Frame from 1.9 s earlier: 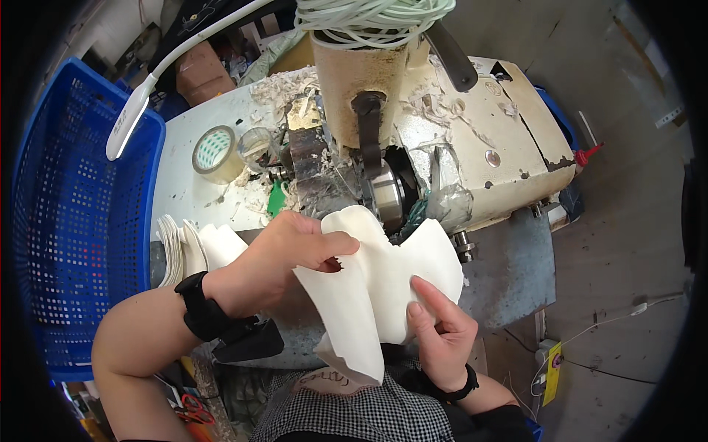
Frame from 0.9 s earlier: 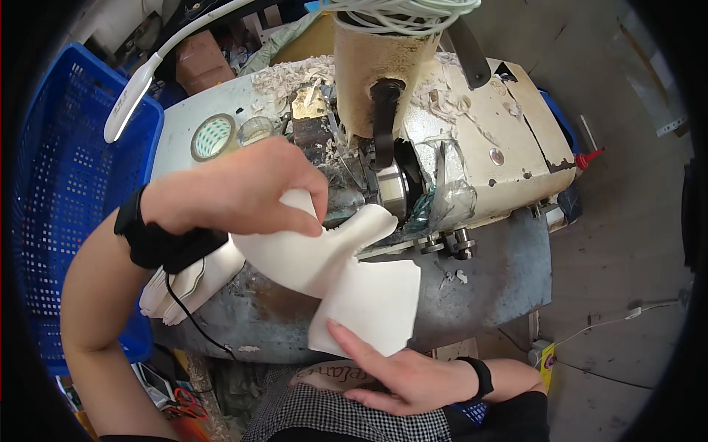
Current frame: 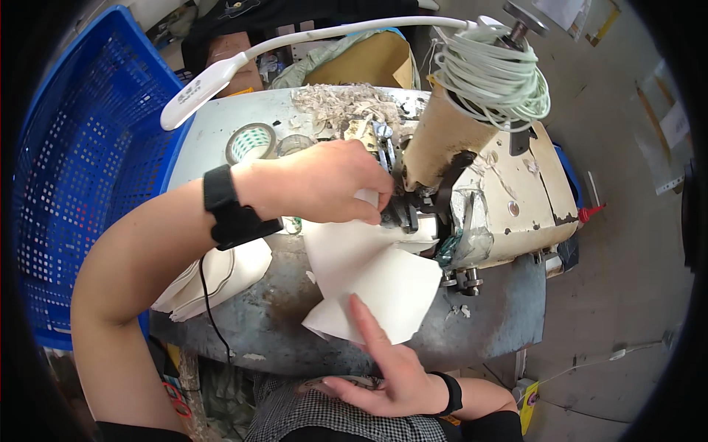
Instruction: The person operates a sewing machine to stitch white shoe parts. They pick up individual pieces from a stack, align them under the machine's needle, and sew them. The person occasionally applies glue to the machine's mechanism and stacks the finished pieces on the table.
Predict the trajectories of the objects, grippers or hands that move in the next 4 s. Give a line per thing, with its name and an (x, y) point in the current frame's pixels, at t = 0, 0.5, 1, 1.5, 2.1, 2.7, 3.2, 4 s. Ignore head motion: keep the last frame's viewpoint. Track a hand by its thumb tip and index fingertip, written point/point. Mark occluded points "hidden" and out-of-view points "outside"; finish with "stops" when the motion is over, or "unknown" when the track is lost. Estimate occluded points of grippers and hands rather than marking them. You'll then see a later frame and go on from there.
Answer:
white shoe upper piece: (371, 271) (413, 259) (485, 237) (418, 319) (456, 294) (530, 327) (497, 306) (518, 319)
left hand: (373, 215)/(370, 205) (391, 222)/(389, 221) (404, 266)/(376, 278) (366, 275)/(348, 287) (400, 281)/(385, 271) (482, 378)/(527, 359) (397, 341)/(426, 324) (198, 316)/(200, 304)
right hand: (330, 387)/(361, 297) (434, 316)/(434, 307) (515, 272)/(518, 261) (410, 380)/(412, 369) (456, 347)/(458, 332) (504, 358)/(512, 341) (492, 329)/(504, 318) (419, 363)/(427, 359)

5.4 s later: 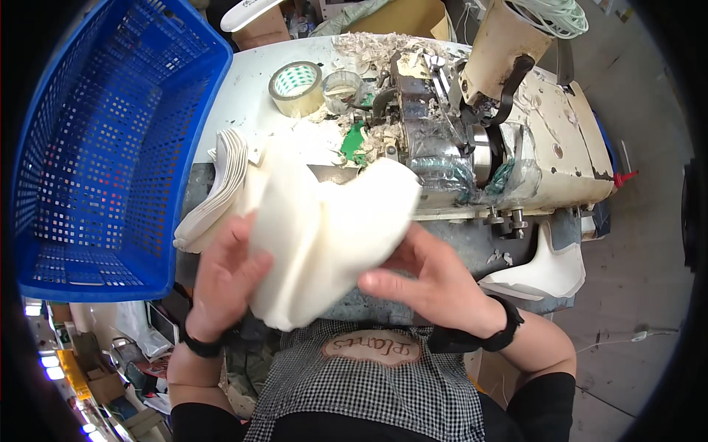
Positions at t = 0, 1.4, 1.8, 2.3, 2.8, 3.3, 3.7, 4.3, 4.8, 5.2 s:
white shoe upper piece: (326, 232) (461, 212) (476, 254) (385, 217) (396, 200) (479, 206) (507, 192) (456, 250) (459, 232) (459, 220)
left hand: (271, 260)/(270, 243) (449, 151)/(434, 152) (449, 238)/(439, 223) (401, 159)/(392, 144) (421, 142)/(410, 130) (442, 147)/(433, 141) (452, 158)/(431, 155) (472, 200)/(455, 236) (477, 168)/(461, 201) (436, 192)/(436, 185)
right hand: (367, 274)/(367, 231) (503, 195)/(498, 197) (522, 265)/(532, 254) (415, 237)/(390, 224) (421, 219)/(400, 204) (488, 224)/(492, 196) (522, 192)/(524, 162) (487, 294)/(497, 268) (493, 253)/(491, 232) (482, 277)/(479, 260)

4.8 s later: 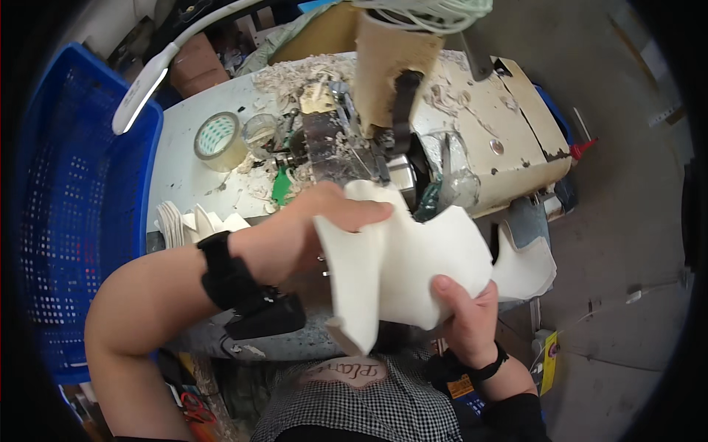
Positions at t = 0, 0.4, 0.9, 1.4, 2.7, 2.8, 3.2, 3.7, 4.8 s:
white shoe upper piece: (398, 263) (395, 250) (337, 250) (320, 230) (321, 218) (326, 219) (345, 221) (394, 217) (386, 273)
left hand: (395, 202)/(387, 237) (354, 238)/(360, 225) (322, 204)/(318, 197) (324, 184)/(319, 178) (335, 184)/(327, 174) (338, 183)/(333, 172) (361, 183)/(356, 170) (362, 179)/(353, 172) (344, 220)/(329, 241)
right hand: (436, 280)/(434, 254) (425, 308)/(421, 290) (335, 323)/(322, 297) (307, 295)/(289, 275) (332, 277)/(311, 257) (342, 272)/(326, 255) (358, 312)/(387, 273) (429, 273)/(424, 260) (380, 327)/(400, 301)

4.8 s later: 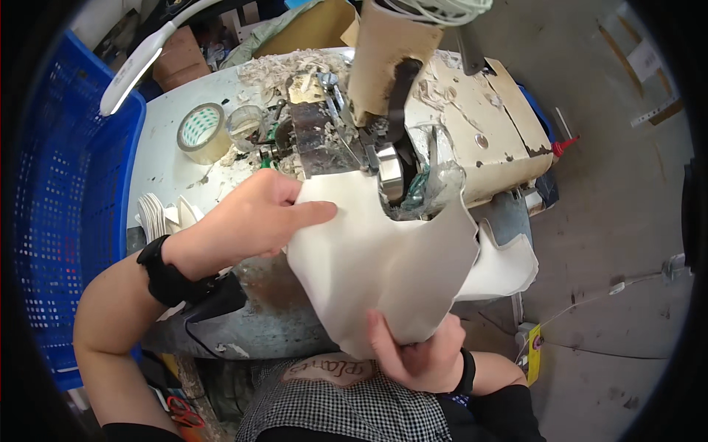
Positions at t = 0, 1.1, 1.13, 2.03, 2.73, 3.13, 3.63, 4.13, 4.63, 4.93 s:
white shoe upper piece: (378, 263) (500, 250) (499, 249) (511, 251) stops
white shoe upper piece: hidden (224, 249) (224, 249) (228, 251) (347, 265) (339, 241) (416, 242) (368, 265) (305, 233) (303, 234)
left hand: (332, 211)/(316, 234) (458, 303)/(466, 260) (457, 305)/(466, 260) (205, 318)/(195, 310) (330, 230)/(321, 233) (319, 185)/(306, 204) (378, 233)/(373, 214) (315, 231)/(310, 224) (296, 177)/(290, 166) (298, 177)/(294, 166)
right hand: (371, 319)/(392, 291) (479, 281)/(478, 273) (478, 280)/(477, 272) (306, 345)/(307, 306) (375, 279)/(369, 247) (379, 233)/(380, 222) (466, 226)/(471, 213) (402, 280)/(389, 258) (320, 263)/(290, 253) (321, 261)/(290, 253)

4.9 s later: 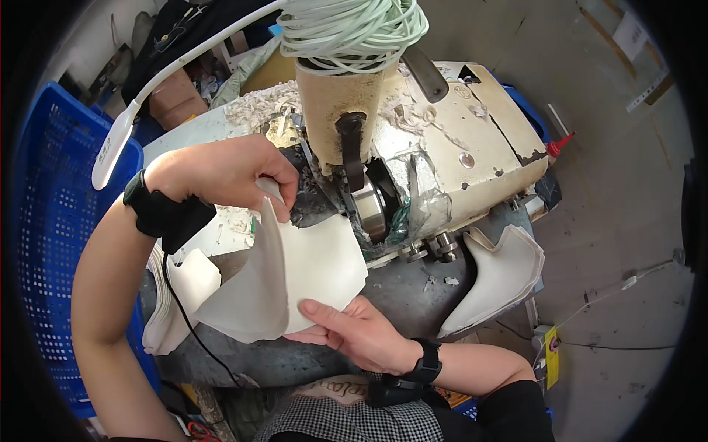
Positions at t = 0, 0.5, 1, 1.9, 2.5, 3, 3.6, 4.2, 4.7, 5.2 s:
white shoe upper piece: (293, 274) (335, 263) (403, 239) (359, 301) (379, 278) (310, 287) (304, 263) (377, 240) (418, 294) (375, 299)
left hand: (282, 223)/(278, 210) (310, 204)/(317, 192) (326, 213)/(316, 208) (346, 265)/(342, 285) (346, 247)/(339, 270) (279, 246)/(277, 234) (294, 209)/(295, 201) (325, 215)/(330, 222) (363, 297)/(340, 314) (329, 240)/(304, 251)
right hand: (310, 300)/(284, 293) (362, 283)/(344, 272) (419, 229)/(413, 209) (406, 327)/(401, 306) (422, 318)/(418, 300) (330, 353)/(309, 338) (309, 322)/(289, 303) (414, 283)/(409, 264) (444, 361)/(449, 346) (373, 353)/(385, 340)

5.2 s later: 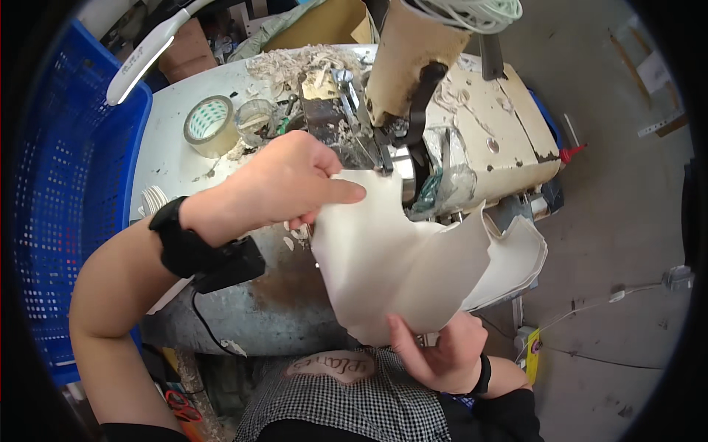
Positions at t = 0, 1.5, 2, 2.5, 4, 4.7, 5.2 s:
white shoe upper piece: (398, 263) (515, 260) hidden hidden hidden hidden hidden
stack of white shoe uppers: hidden hidden (517, 258) (528, 256) (489, 239) (493, 256) (493, 256)
left hand: (358, 197)/(328, 205) (480, 299)/(497, 268) (504, 315)/(519, 280) (498, 304)/(515, 271) (467, 276)/(469, 260) (403, 286)/(416, 249) (178, 292)/(178, 271)
right hand: (391, 321)/(407, 307) (510, 286)/(508, 282) (508, 291)/(506, 279) (518, 290)/(529, 280) (491, 284)/(514, 256) (465, 287)/(454, 284) (349, 332)/(348, 316)

